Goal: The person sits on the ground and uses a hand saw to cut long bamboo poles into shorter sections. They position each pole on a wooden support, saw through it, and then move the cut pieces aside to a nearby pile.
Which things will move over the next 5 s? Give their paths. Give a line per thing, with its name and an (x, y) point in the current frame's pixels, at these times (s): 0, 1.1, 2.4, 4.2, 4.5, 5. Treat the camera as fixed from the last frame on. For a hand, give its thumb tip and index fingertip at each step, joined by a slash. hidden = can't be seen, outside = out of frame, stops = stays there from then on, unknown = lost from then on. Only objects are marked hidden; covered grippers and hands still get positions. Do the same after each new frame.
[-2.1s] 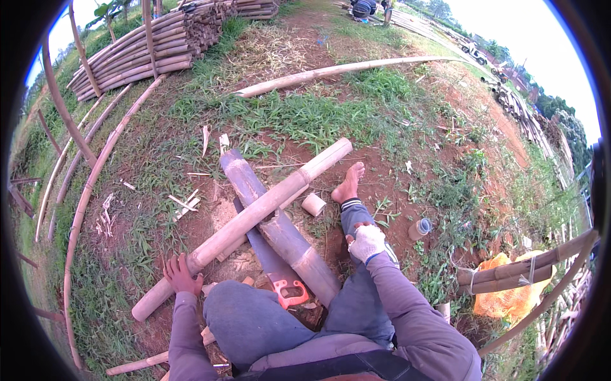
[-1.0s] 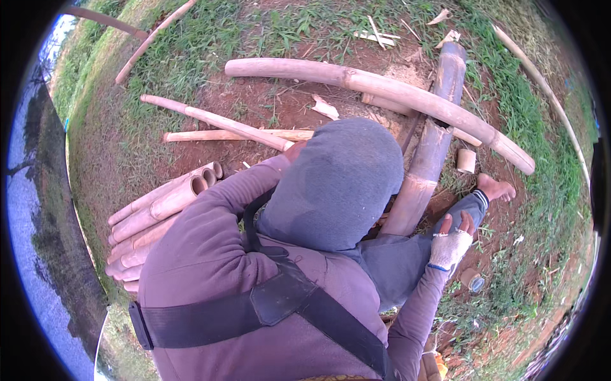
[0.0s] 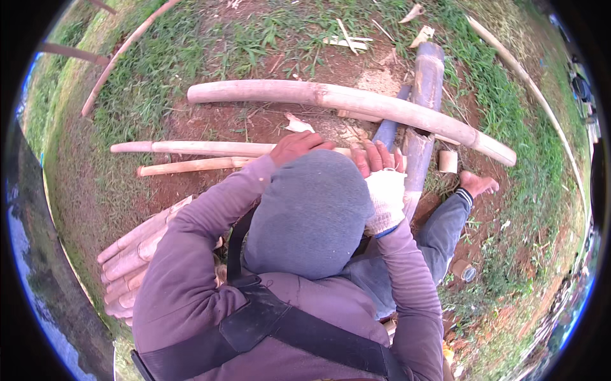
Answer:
long thick bamboo pole: (358, 101) (358, 101) (358, 101) (346, 97) (329, 88) (301, 93)
hand saw with orange handle: (386, 133) (386, 133) (386, 133) (360, 180) (380, 193) (441, 243)
thin pale bamboo stick: (243, 149) (253, 133) (222, 138) stops
flat split bamboo strip: (220, 163) (245, 160) (262, 104) (258, 135) stops
left hand: (323, 167)/(331, 149) (248, 170)/(246, 153) (340, 137)/(345, 116) (332, 114)/(347, 83) (290, 104)/(304, 76) (266, 112)/(276, 86)
right hand: (352, 174)/(356, 147) (346, 162)/(353, 150) (411, 159)/(415, 137) (338, 241)/(344, 229) (356, 256)/(368, 237) (427, 299)/(431, 292)

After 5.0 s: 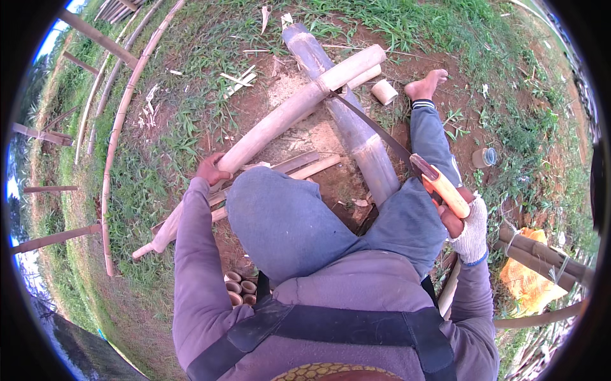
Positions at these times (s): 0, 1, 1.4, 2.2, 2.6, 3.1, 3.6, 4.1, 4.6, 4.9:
long thick bamboo pole: (250, 143) (247, 148) (250, 148) (252, 139) (253, 139) (259, 142) (259, 142) (259, 140) stops
hand saw with orange handle: (406, 157) (349, 124) (343, 126) (342, 126) (338, 126) (342, 129) (355, 147) (364, 159) (357, 149) (308, 86)
left hand: (228, 178)/(221, 155) (239, 175)/(231, 150) (239, 173)/(231, 149) (246, 160)/(240, 136) (252, 158)/(242, 137) stops
right hand: (441, 210)/(440, 201) (373, 174)/(376, 162) (364, 165)/(369, 154) (366, 153)/(370, 136) (361, 154)/(367, 137) (364, 156)/(369, 137) (377, 178)/(381, 160) (383, 193)/(387, 172) (380, 186)/(386, 163) (332, 108)/(332, 97)

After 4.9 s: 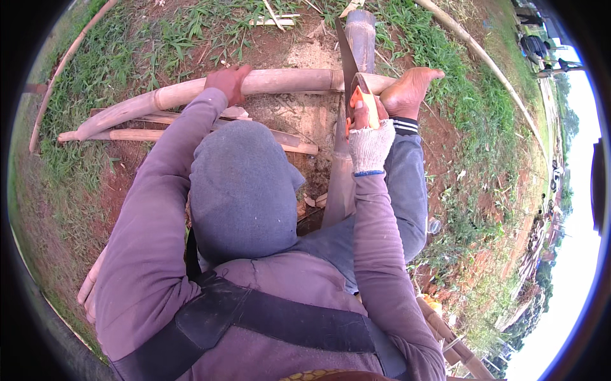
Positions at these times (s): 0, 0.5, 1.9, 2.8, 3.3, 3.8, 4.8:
long thick bamboo pole: (254, 82) (253, 83) (263, 81) stops
hand saw with orange handle: (354, 78) (351, 91) (351, 74) (355, 144) (351, 110) (356, 106) (348, 86)
left hand: (239, 99)/(245, 72) (240, 99)/(245, 74) (254, 94)/(258, 66) stops
right hand: (358, 112)/(363, 102) (358, 134)/(366, 123) (358, 103)/(364, 102) (360, 188)/(368, 185) (357, 158)/(362, 159) (354, 149)/(357, 151) (349, 126)/(354, 128)

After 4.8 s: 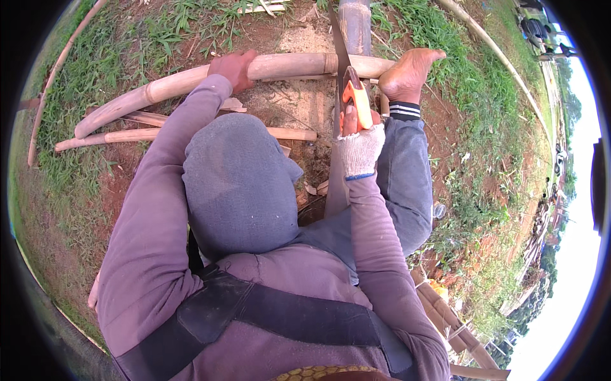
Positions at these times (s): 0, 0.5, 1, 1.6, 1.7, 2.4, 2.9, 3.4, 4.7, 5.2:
hand saw with orange handle: (347, 71) (346, 76) (346, 72) (349, 65) (348, 63) (354, 137) (351, 133) (350, 126) (352, 81) (356, 81)
right hand: (349, 113)/(355, 115) (350, 117)/(354, 121) (346, 111)/(353, 115) (360, 106)/(367, 112) (355, 94)/(363, 101) (361, 183)/(366, 182) (354, 181)/(361, 181) (353, 173)/(357, 173) (352, 124)/(361, 126) (348, 119)/(357, 120)

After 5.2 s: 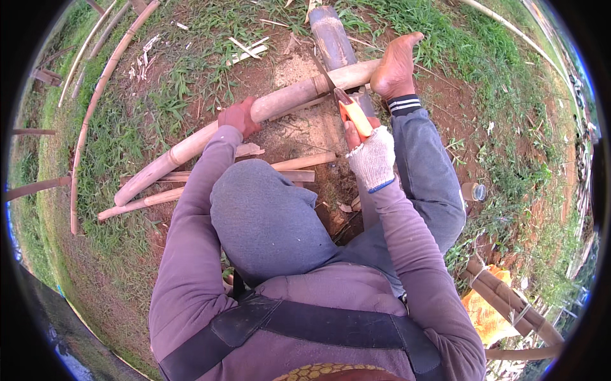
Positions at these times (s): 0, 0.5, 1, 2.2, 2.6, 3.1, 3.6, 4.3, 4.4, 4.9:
hand saw with orange handle: (339, 93) (341, 98) (339, 89) (359, 148) (347, 131) (354, 152) (353, 145) (348, 118) (355, 151) (355, 147)
left hand: (255, 127)/(247, 102) (263, 120)/(255, 95) (269, 119)/(262, 95) (259, 121)/(253, 100) (260, 119)/(252, 99) (261, 120)/(255, 98) (259, 120)/(252, 97) (255, 115)/(249, 91) (255, 119)/(248, 96) (258, 122)/(252, 98)
right hand: (345, 131)/(356, 128) (355, 136)/(370, 114) (351, 123)/(365, 104) (374, 186)/(385, 163) (363, 165)/(375, 143) (369, 186)/(381, 164) (364, 173)/(376, 151) (358, 156)/(369, 134) (367, 183)/(380, 161) (366, 179)/(376, 156)

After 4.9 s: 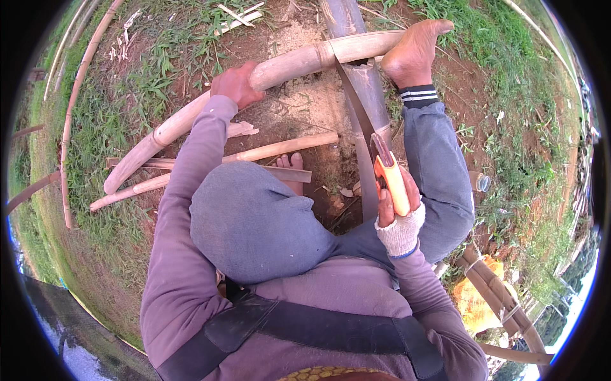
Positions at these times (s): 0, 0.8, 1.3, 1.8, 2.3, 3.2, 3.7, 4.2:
long thick bamboo pole: (260, 76) (254, 79) (256, 74) (257, 74) (259, 72) (258, 69) (251, 80) (241, 82)
hand saw with orange handle: (371, 138) (366, 128) (356, 87) (359, 95) (362, 96) (380, 83) (373, 73) (440, 79)
left hand: (260, 94)/(254, 67) (258, 97)/(250, 70) (263, 93)/(257, 66) (259, 91)/(252, 64) (260, 93)/(254, 64) (267, 83)/(259, 51) (258, 90)/(252, 61) (249, 104)/(240, 76)
right hand: (379, 178)/(394, 153) (374, 175)/(389, 149) (370, 130)/(382, 110) (369, 139)/(383, 117) (371, 138)/(384, 117) (390, 130)/(403, 109) (369, 110)/(383, 87) (429, 123)/(449, 109)

